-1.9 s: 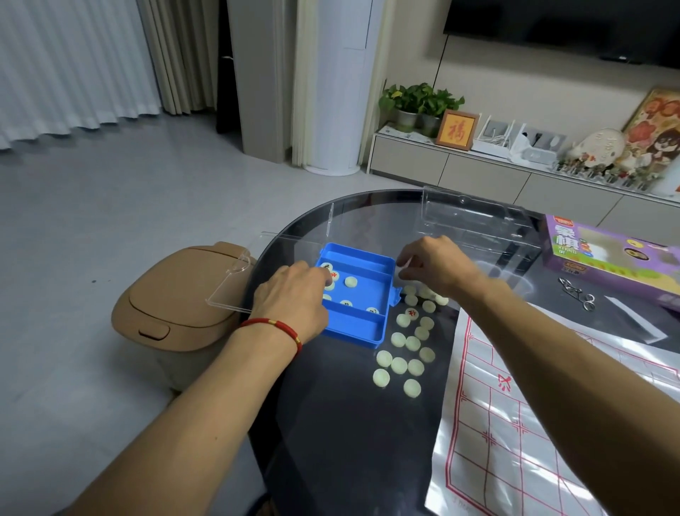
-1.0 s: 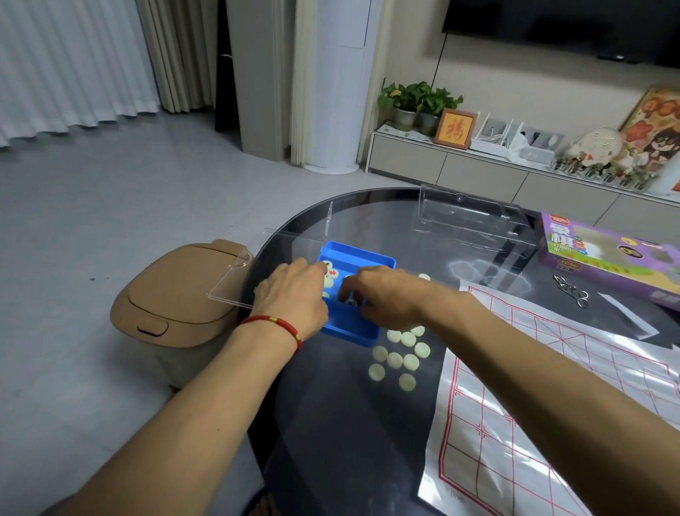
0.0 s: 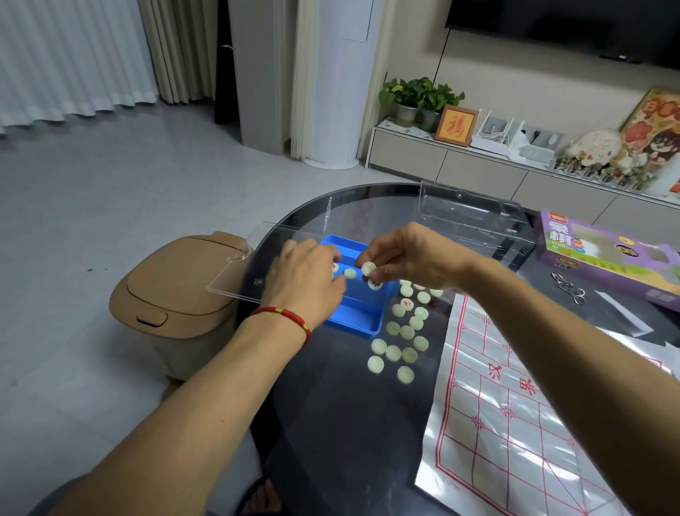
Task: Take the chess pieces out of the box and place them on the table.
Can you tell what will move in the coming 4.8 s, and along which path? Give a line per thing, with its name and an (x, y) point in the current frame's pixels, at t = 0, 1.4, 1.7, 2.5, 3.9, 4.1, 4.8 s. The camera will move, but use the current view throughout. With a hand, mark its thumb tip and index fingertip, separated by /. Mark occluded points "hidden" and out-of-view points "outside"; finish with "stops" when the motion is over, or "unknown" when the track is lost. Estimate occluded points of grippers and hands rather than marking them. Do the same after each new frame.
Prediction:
left hand: (343, 270)/(339, 252) (306, 293)/(304, 278) (303, 302)/(296, 273) (322, 283)/(314, 263) (399, 320)/(403, 321) (386, 323)/(397, 334) (338, 281)/(353, 276)
right hand: (374, 277)/(364, 267) (342, 281)/(336, 273) (312, 279)/(317, 281) (347, 273)/(347, 279) (419, 332)/(406, 322) (424, 329)/(409, 321) (415, 291)/(407, 292)

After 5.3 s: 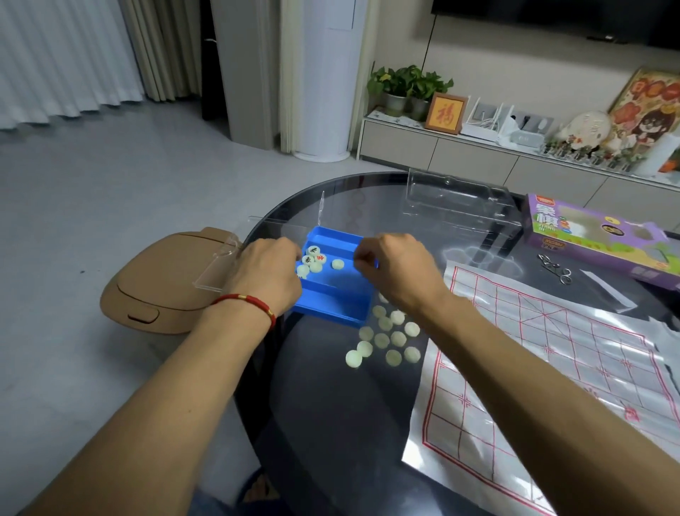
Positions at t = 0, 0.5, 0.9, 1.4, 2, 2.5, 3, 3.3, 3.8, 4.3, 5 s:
round pale chess piece: (338, 264) (333, 268) (329, 272) (324, 276) (329, 275) (436, 292) (427, 306) hidden hidden hidden hidden
left hand: (285, 271)/(296, 257) (288, 277)/(298, 262) (295, 280)/(299, 257) (296, 281)/(299, 253) (300, 281)/(300, 252) (305, 286)/(302, 255) (290, 282)/(296, 260) (291, 272)/(297, 257) (296, 271)/(296, 256) (301, 270)/(296, 251) (396, 253)/(406, 257)
right hand: (366, 260)/(360, 264) (325, 268)/(323, 269) (320, 272)/(325, 264) (324, 277)/(324, 268) (328, 273)/(328, 265) (433, 287)/(442, 288) (386, 253)/(379, 255) (324, 253)/(315, 252) (324, 261)/(328, 262) (334, 262)/(337, 267) (436, 256)/(427, 248)

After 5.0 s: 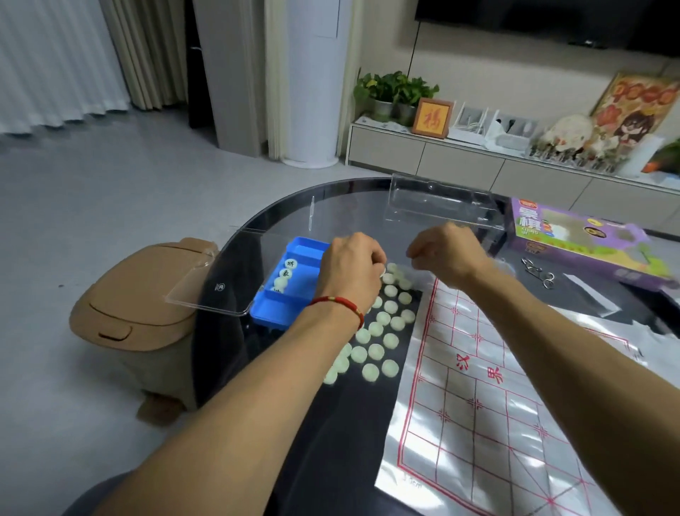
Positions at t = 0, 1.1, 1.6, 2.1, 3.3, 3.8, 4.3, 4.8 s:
round pale chess piece: (291, 263) (291, 263) (307, 282) (307, 263) hidden hidden hidden hidden
left hand: (375, 262)/(384, 266) (261, 262)/(275, 251) (269, 284)/(281, 269) (291, 271)/(297, 249) (380, 248)/(386, 255) (318, 228)/(330, 228) (258, 281)/(274, 275) (270, 272)/(282, 263)
right hand: (417, 263)/(408, 256) (345, 262)/(332, 265) (314, 281)/(306, 274) (312, 266)/(311, 266) (412, 254)/(406, 255) (374, 256)/(362, 255) (295, 287)/(286, 282) (302, 284)/(300, 283)

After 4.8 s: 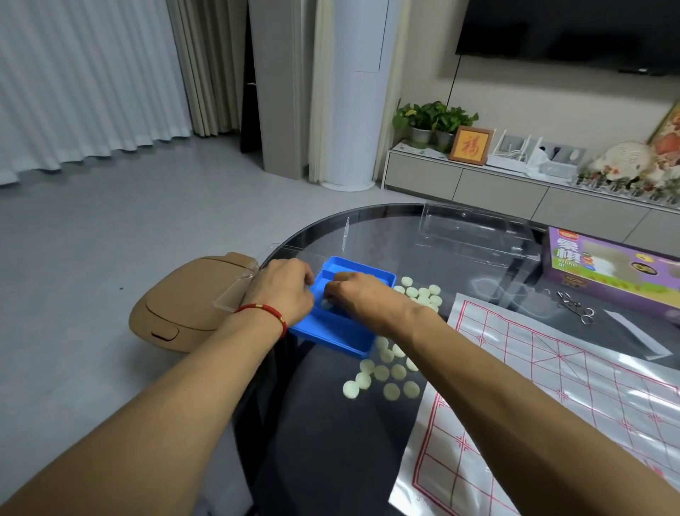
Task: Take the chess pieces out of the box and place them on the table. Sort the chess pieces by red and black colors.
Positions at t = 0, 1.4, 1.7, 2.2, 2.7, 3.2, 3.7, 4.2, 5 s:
blue plastic box with clear lid: (342, 309) (342, 309) (342, 309) (321, 294) (342, 279) (429, 307) (457, 326) (357, 221) (381, 225)
left hand: (303, 288)/(314, 280) (403, 258)/(411, 268) (269, 280)/(264, 272) (222, 263)/(214, 225) (313, 272)/(313, 251) (408, 313)/(399, 279) (448, 333)/(452, 300) (344, 226)/(341, 216) (358, 246)/(362, 228)
right hand: (331, 301)/(329, 300) (453, 281)/(440, 278) (396, 291)/(410, 303) (373, 284)/(379, 296) (395, 279)/(385, 282) (494, 314)/(492, 322) (517, 328)/(490, 337) (533, 347)/(516, 342) (497, 390)/(501, 350)

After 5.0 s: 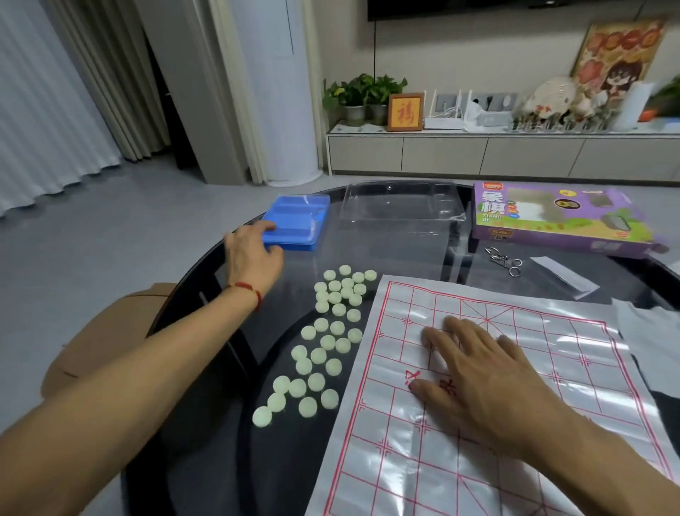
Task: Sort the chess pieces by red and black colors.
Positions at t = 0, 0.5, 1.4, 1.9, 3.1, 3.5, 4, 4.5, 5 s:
white chessboard sheet with red grid: (483, 394) (465, 405) (508, 419) (490, 406) stops
round chess piece, black character: hidden hidden hidden hidden (281, 466) (247, 456) (224, 421) (228, 421) (231, 421)
round chess piece, black character: hidden hidden hidden hidden (266, 411) (266, 411) (277, 434) (284, 426) (276, 457)
round chess piece, black character: hidden hidden hidden hidden (250, 428) (250, 428) (250, 428) (250, 410) (216, 450)
left hand: (269, 249)/(273, 229) (292, 378)/(297, 344) (288, 376)/(306, 331) (311, 434)/(308, 417) (256, 502)/(249, 512) (235, 445)/(245, 433) (238, 409)/(242, 398) (249, 389)/(261, 392) (222, 429)/(233, 415)
right hand: (413, 377)/(422, 329) (384, 393)/(390, 337) (384, 410)/(379, 362) (316, 427)/(319, 411) (281, 474)/(292, 473) (283, 410)/(273, 403) (286, 439)/(292, 430) (295, 398)/(296, 410) (287, 430)/(304, 436)

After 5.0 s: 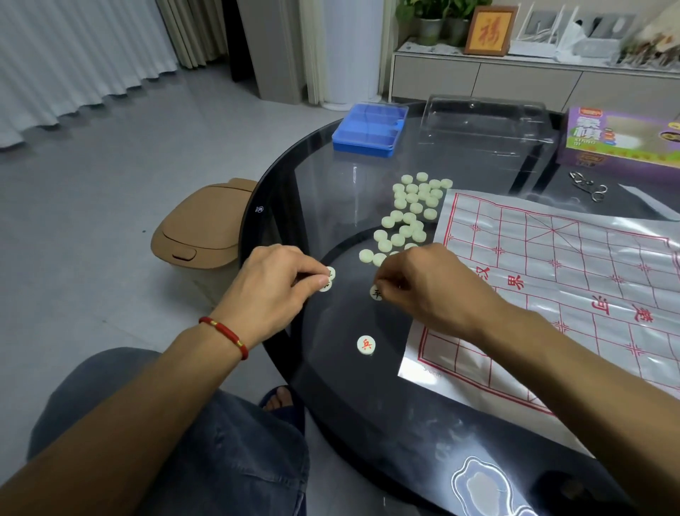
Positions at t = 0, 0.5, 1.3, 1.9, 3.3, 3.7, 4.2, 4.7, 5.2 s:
round chess piece, black character: (376, 293) (341, 281) (341, 281) (341, 281) (341, 281) (341, 281) (341, 281) (341, 281) hidden
round chess piece, red character: (367, 255) (367, 255) (353, 248) (332, 317) (352, 343) stops
round chess piece, black character: (379, 259) (379, 259) (384, 255) (380, 302) (349, 279) stops
round chess piece, red character: hidden hidden hidden (394, 258) (379, 289) (371, 338) stops
round chess piece, red character: hidden hidden hidden hidden hidden (407, 249) (399, 266) (369, 313) (366, 320)
left hand: (325, 275)/(332, 268) (318, 264)/(314, 267) (348, 231)/(354, 241) (336, 297)/(342, 303) (325, 271)/(337, 268) (331, 274)/(343, 269) (329, 271)/(342, 267) (324, 269)/(334, 262) (334, 256)/(345, 249)
right hand: (379, 282)/(389, 293) (384, 245)/(389, 253) (393, 241)/(392, 257) (382, 288)/(384, 295) (379, 280)/(386, 288) (372, 297)/(378, 304) (400, 257)/(411, 267) (365, 306)/(380, 311) (378, 262)/(379, 260)

